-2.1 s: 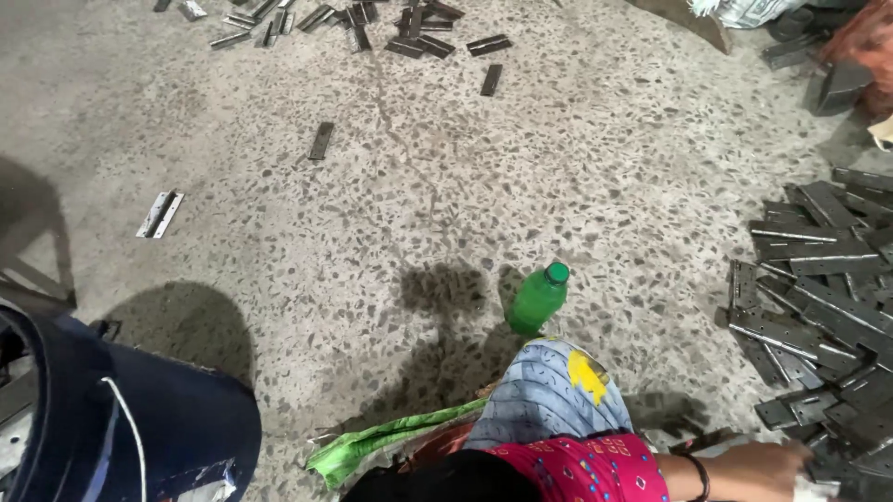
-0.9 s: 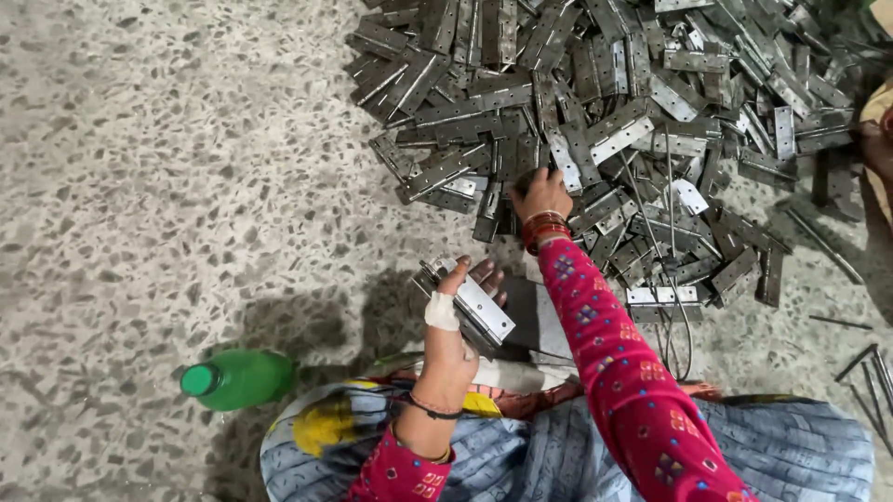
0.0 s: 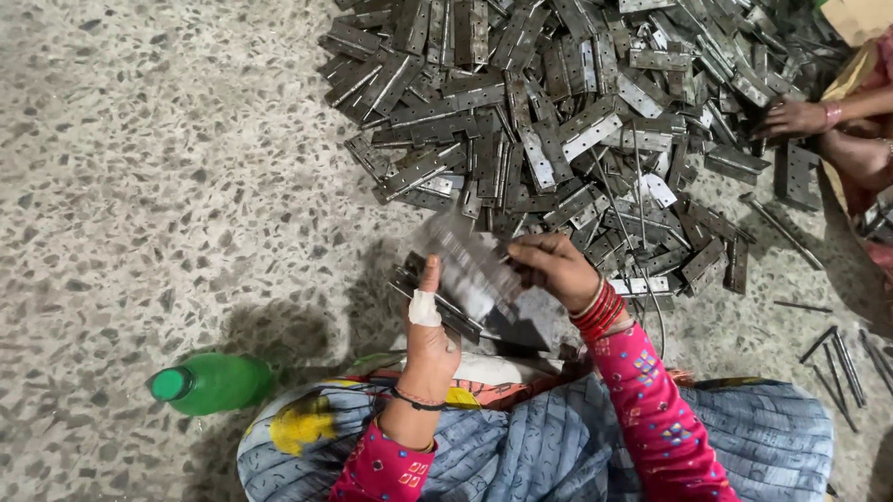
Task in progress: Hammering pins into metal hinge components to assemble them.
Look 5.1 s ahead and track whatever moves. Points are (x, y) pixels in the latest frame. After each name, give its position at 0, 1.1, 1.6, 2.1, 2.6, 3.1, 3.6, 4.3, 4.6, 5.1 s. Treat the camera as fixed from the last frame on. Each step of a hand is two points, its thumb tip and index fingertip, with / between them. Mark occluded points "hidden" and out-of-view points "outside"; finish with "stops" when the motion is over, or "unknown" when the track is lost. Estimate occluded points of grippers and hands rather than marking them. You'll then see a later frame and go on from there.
stack of metal hinges: (444, 301) (458, 306) (453, 296) (455, 299) (463, 299) (455, 301) (455, 300) (461, 300) (464, 294) (462, 292)
left hand: (436, 266)/(444, 261) (456, 273)/(459, 271) (460, 274)/(463, 272) (459, 270)/(462, 268) (455, 265)/(460, 268) (465, 280)/(461, 271) (468, 277)/(461, 268) (465, 275)/(469, 271) (458, 263)/(464, 259) (456, 263)/(452, 264)
right hand: (520, 242)/(506, 241) (538, 232)/(539, 227) (496, 217)/(512, 210) (487, 209)/(508, 194) (526, 265)/(522, 261) (475, 175)/(500, 173) (496, 206)/(505, 199) (526, 272)/(533, 266) (521, 243)/(512, 240) (476, 270)/(486, 265)

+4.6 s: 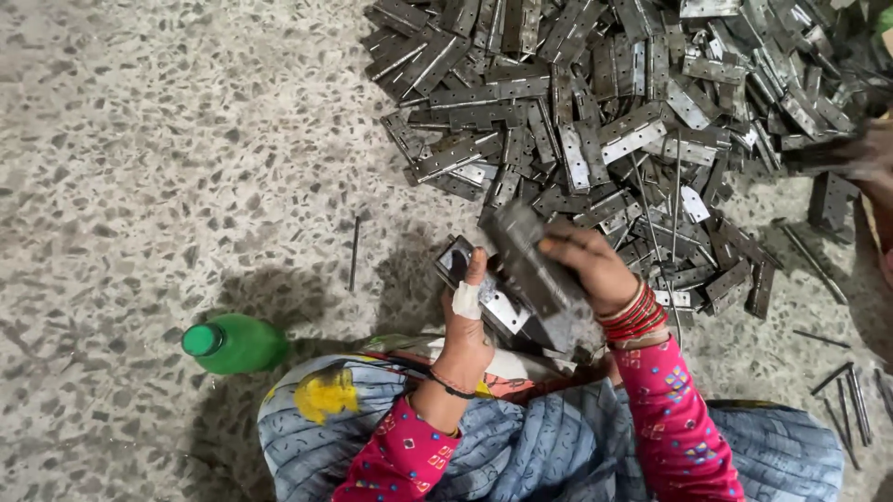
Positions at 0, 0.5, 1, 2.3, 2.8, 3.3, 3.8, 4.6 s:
stack of metal hinges: (483, 289) (480, 286) (475, 288) (492, 287) (505, 282) (520, 280) (532, 283) (533, 279)
large steel bolt hammer: hidden hidden hidden hidden (585, 285) (557, 283) (575, 280) (527, 285)
left hand: (481, 257)/(485, 253) (478, 257)/(471, 256) (472, 260)/(460, 264) (481, 252)/(501, 253) (522, 274)/(520, 264) (542, 296)/(521, 263) (550, 297)/(535, 262) (547, 303)/(531, 265)
right hand: (546, 242)/(536, 238) (499, 266)/(509, 262) (452, 174)/(451, 140) (566, 260)/(569, 256) (594, 310)/(607, 301) (584, 327)/(597, 319) (589, 312)/(602, 315) (571, 327)/(577, 331)

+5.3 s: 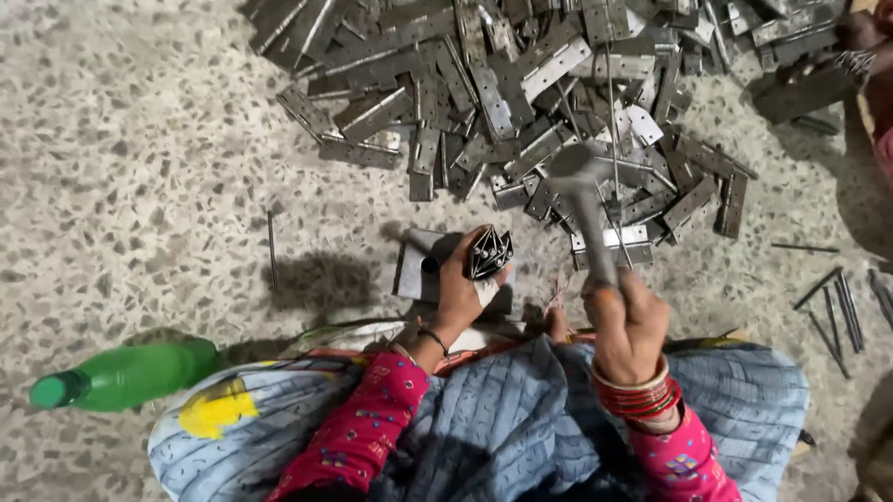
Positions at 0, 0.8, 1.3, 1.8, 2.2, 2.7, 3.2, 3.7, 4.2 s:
stack of metal hinges: (487, 255) (488, 250) (485, 259) (479, 260) (485, 254) (486, 256) (483, 260) (449, 256) (447, 251)
large steel bolt hammer: (590, 226) (481, 267) (515, 248) (503, 256) (546, 245) (550, 237) (531, 247) (524, 254) (525, 263)
left hand: (509, 269)/(489, 232) (504, 272)/(487, 233) (507, 269)/(489, 235) (501, 273)/(480, 234) (504, 269)/(484, 233) (503, 271)/(485, 234) (501, 275)/(482, 237) (460, 251)/(450, 239) (440, 234)/(448, 219)
right hand: (593, 286)/(583, 292) (519, 298)/(536, 298) (552, 284)/(553, 286) (543, 294)/(541, 300) (564, 296)/(567, 308) (561, 286)/(572, 292) (540, 269)/(565, 283) (538, 263)/(551, 263) (550, 272)/(556, 266)

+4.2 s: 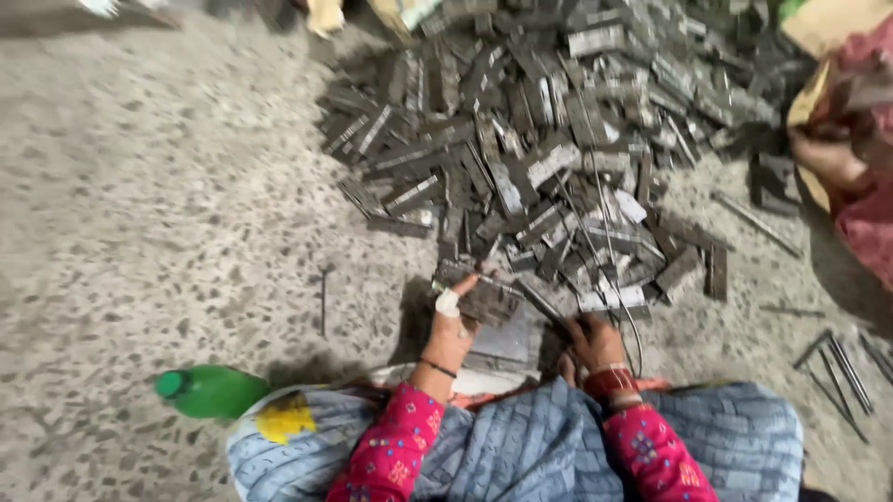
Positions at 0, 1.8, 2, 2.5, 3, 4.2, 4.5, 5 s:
stack of metal hinges: hidden hidden hidden hidden hidden hidden (439, 233) (391, 271)
large steel bolt hammer: (544, 305) (565, 319) stops

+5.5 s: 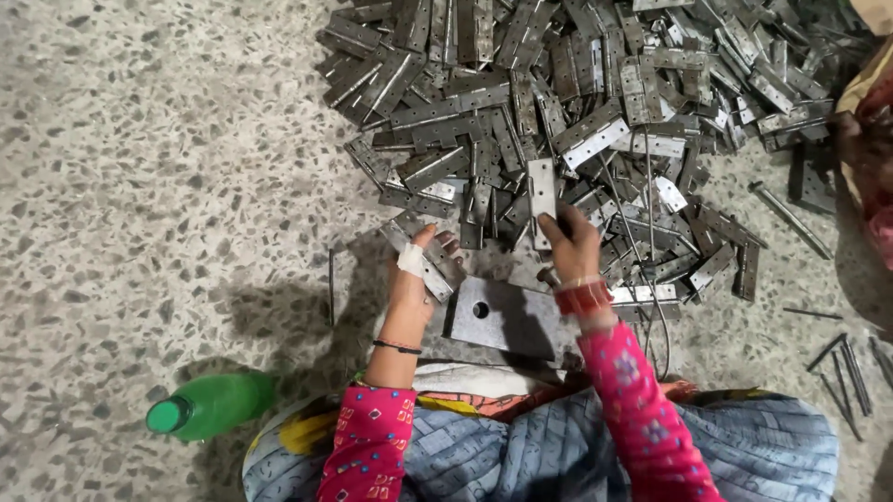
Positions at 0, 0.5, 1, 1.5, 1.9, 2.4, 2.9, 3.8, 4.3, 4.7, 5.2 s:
stack of metal hinges: (423, 257) (428, 256) (447, 258) (436, 256) (435, 260) (434, 257) (441, 250) (438, 253) (432, 255) (436, 252) (427, 255)
left hand: (429, 229)/(434, 227) (439, 226)/(436, 223) (448, 231)/(457, 236) (439, 234)/(444, 229) (440, 232)/(443, 227) (442, 229)/(443, 228) (440, 218)/(452, 220) (447, 226)/(448, 225) (446, 228)/(445, 228) (445, 226)/(445, 225) (430, 220)/(436, 227)
right hand: (540, 221)/(547, 210) (517, 322)/(521, 310) (537, 208)/(534, 207) (521, 206)/(557, 205) (549, 257)/(546, 253) (520, 336)/(527, 315) (519, 247)/(524, 229) (504, 244)/(512, 241) (496, 251)/(509, 240) (491, 251)/(500, 242) (474, 268)/(471, 252)

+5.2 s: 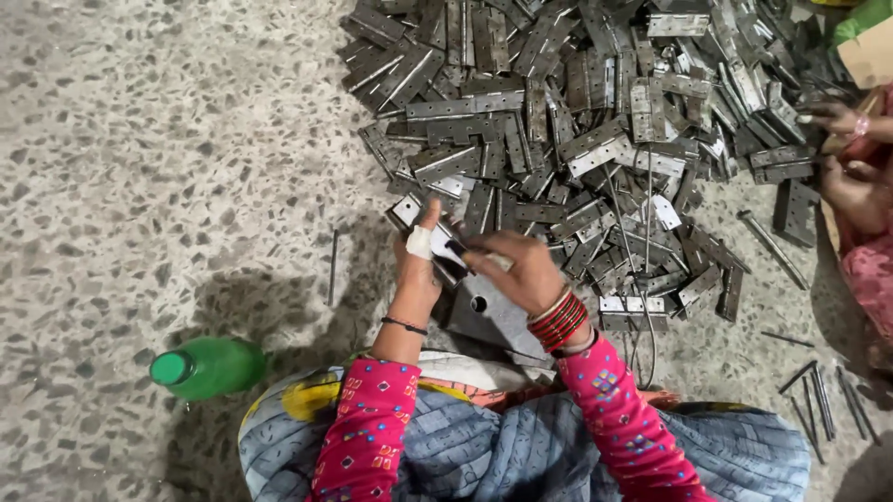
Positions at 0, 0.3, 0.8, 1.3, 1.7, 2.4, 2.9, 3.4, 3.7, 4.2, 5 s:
stack of metal hinges: (430, 238) (427, 242) (426, 241) (433, 236) (433, 240) (434, 241) (465, 251) (511, 265) (518, 282) (511, 280) (502, 289)
large steel bolt hammer: (589, 325) (589, 325) (589, 325) hidden hidden hidden hidden (563, 297) (553, 297) (551, 287) (531, 277)
left hand: (435, 204)/(439, 213) (439, 217)/(431, 214) (440, 219)/(435, 218) (426, 207)/(435, 208) (441, 212)/(431, 206) (446, 218)/(438, 212) (482, 231)/(477, 231) (536, 278)/(516, 255) (533, 296)/(519, 265) (530, 297)/(517, 263) (519, 301)/(504, 273)
right hand: (477, 254)/(474, 238) (485, 221)/(505, 211) (485, 225)/(499, 224) (471, 259)/(473, 241) (524, 223)/(544, 221) (535, 244)/(528, 245) (486, 302)/(499, 282) (574, 324)/(585, 317) (574, 327)/(583, 320) (566, 327)/(585, 324) (552, 315)/(557, 317)

